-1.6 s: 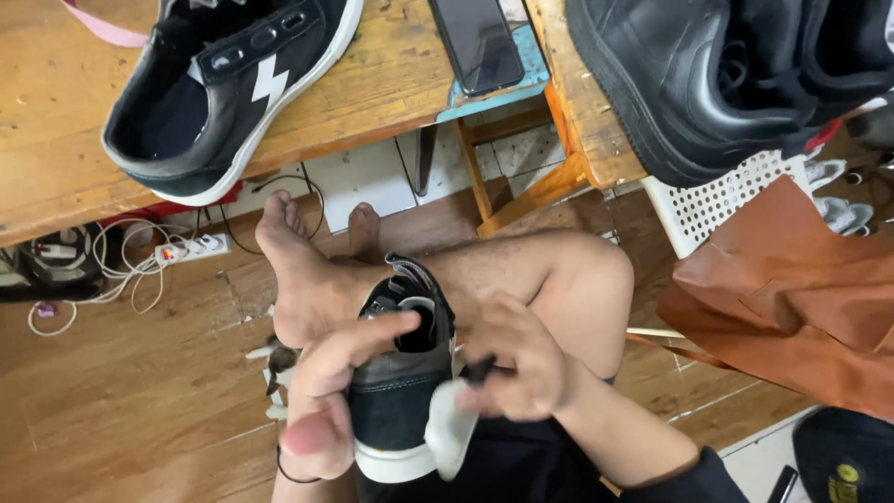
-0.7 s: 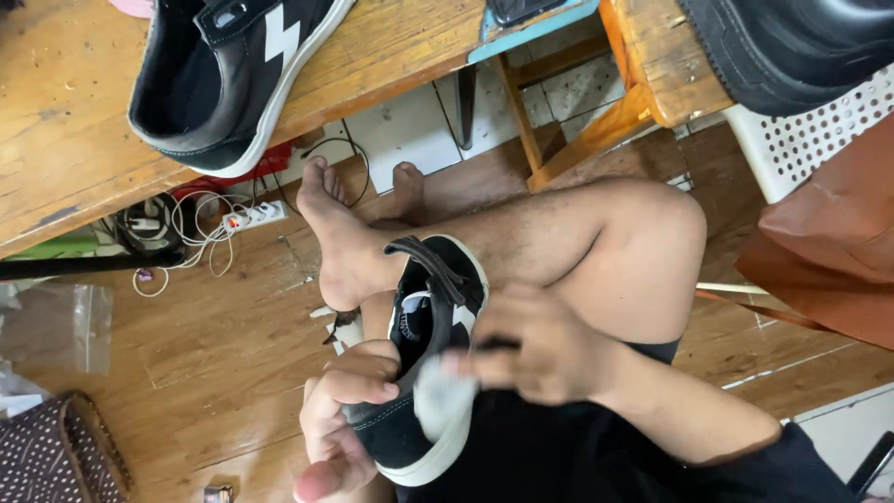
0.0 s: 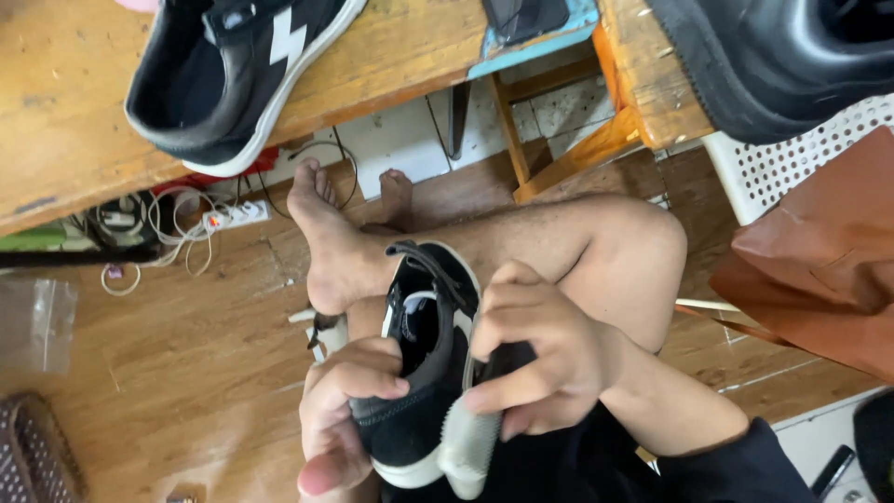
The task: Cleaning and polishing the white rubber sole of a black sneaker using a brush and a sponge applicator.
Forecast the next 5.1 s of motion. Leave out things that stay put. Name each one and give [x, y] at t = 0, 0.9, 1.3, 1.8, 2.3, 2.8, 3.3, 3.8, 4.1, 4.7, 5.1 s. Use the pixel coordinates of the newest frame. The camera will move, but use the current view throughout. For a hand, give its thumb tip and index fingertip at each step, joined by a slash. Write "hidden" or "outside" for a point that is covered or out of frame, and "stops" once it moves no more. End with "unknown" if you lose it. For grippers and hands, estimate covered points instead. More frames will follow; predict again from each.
black sneaker with white sole: [419, 366] [409, 369] [401, 375] [396, 375] [401, 372] [415, 366] [430, 363] [433, 359] stops
white brush with black handle: [472, 433] [452, 391] [477, 419] [464, 430] [450, 432] [480, 385] [491, 385] [489, 378] [485, 358] [488, 335] [483, 342]
left hand: [303, 484]/[404, 394] [309, 472]/[400, 384] [324, 473]/[410, 388] [332, 464]/[411, 386] [320, 456]/[403, 380] [316, 453]/[399, 375] [341, 454]/[413, 369] [340, 449]/[411, 366] [341, 447]/[413, 371] [336, 443]/[409, 369] [337, 434]/[410, 367]
right hand: [492, 414]/[456, 396] [455, 389]/[474, 342] [471, 384]/[488, 362] [458, 405]/[473, 369] [441, 405]/[455, 361] [476, 379]/[481, 345] [497, 379]/[488, 353] [499, 370]/[495, 351] [498, 361]/[490, 338] [495, 340]/[497, 315] [492, 350]/[488, 325]

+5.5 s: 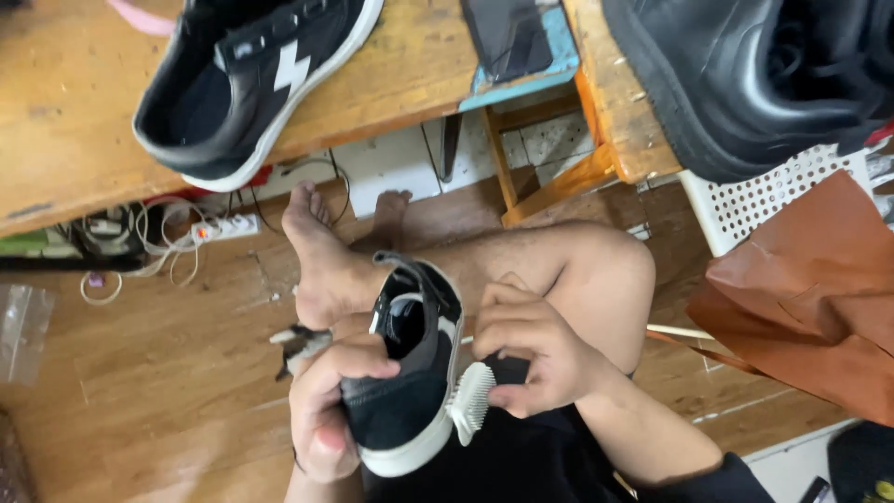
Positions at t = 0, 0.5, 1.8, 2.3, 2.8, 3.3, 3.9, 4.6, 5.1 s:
black sneaker with white sole: [408, 366] [412, 370] [399, 375] [402, 379] [388, 388] [374, 389] [387, 389] [402, 376] [409, 372]
white brush with black handle: [475, 395] [477, 411] [454, 434] [470, 400] [474, 395] [474, 385] [495, 362] [474, 429] [476, 427]
left hand: [326, 436]/[393, 376] [345, 435]/[413, 366] [358, 447]/[443, 362] [356, 437]/[437, 362] [345, 447]/[432, 365] [323, 457]/[427, 368] [339, 469]/[446, 364] [388, 470]/[469, 361] [395, 460]/[475, 356]
right hand: [476, 393]/[470, 361] [480, 405]/[489, 365] [461, 431]/[486, 394] [477, 399]/[492, 370] [483, 387]/[490, 364] [478, 388]/[506, 357] [492, 399]/[531, 371] [482, 427]/[521, 386] [482, 431]/[517, 390]

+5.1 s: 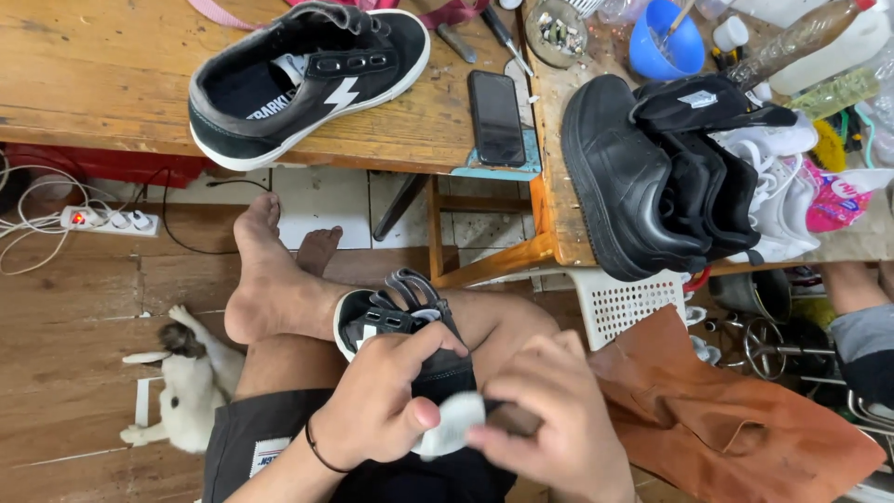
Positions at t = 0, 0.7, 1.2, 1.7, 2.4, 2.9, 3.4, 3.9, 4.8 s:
white brush with black handle: [457, 422] [463, 426] [456, 419] [461, 423] [470, 405] [458, 415] [449, 385] [446, 380] [443, 372]
left hand: [426, 413]/[460, 362] [430, 413]/[457, 369] [425, 412]/[456, 369] [407, 409]/[452, 360] [398, 412]/[440, 365] [390, 411]/[430, 364] [365, 431]/[406, 372] [366, 438]/[404, 379] [336, 450]/[388, 382]
right hand: [467, 421]/[493, 394] [475, 410]/[503, 390] [471, 411]/[498, 386] [474, 421]/[489, 397] [474, 402]/[483, 382] [474, 398]/[478, 380] [460, 384]/[465, 362] [457, 386]/[462, 365] [457, 381]/[449, 370]

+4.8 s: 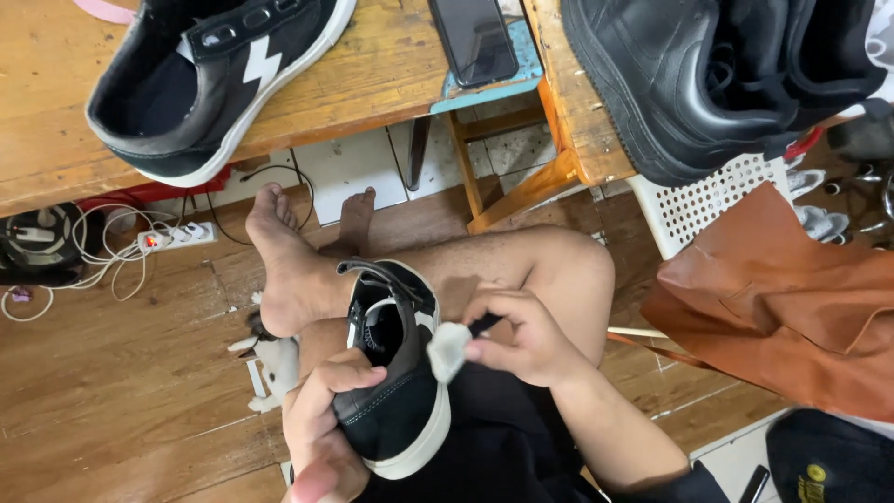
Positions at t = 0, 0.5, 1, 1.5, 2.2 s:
black sneaker with white sole: [394, 369] [396, 361] [376, 390] [391, 330] [395, 314]
white brush with black handle: [453, 347] [455, 349] [463, 341] [487, 312] [525, 250]
left hand: [293, 495]/[380, 380] [316, 437]/[390, 362] [339, 355]/[403, 336] [374, 262]/[443, 267] [466, 261]/[470, 253]
right hand: [466, 357]/[462, 341] [466, 380]/[483, 348] [474, 356]/[498, 321] [492, 300]/[515, 289] [529, 254]/[542, 247]

